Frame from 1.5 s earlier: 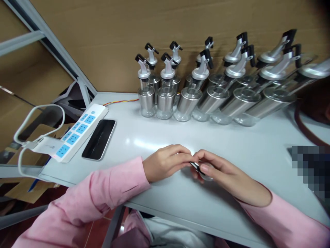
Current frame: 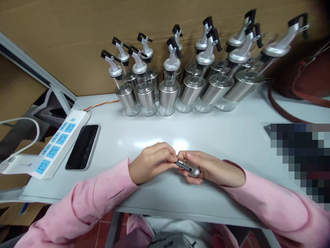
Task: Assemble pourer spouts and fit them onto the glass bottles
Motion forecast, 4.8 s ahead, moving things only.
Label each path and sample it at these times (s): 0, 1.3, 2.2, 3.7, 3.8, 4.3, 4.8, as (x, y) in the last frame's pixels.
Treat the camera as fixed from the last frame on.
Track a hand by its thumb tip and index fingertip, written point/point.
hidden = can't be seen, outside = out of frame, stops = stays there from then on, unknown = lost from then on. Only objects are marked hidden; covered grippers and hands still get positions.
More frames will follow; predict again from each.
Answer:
silver and black pourer spout: (189, 169) (191, 169) (190, 171) (189, 172) (190, 173) (187, 173) (201, 166)
left hand: (179, 166)/(174, 166) (182, 167)/(181, 165) (184, 170)/(176, 169) (184, 169)/(174, 169) (184, 170)/(174, 169) (184, 171)/(175, 169) (185, 179)/(192, 152)
right hand: (182, 151)/(183, 171) (178, 157)/(182, 170) (176, 157)/(181, 173) (177, 167)/(185, 172) (179, 171)/(184, 172) (182, 177)/(183, 173) (185, 158)/(198, 171)

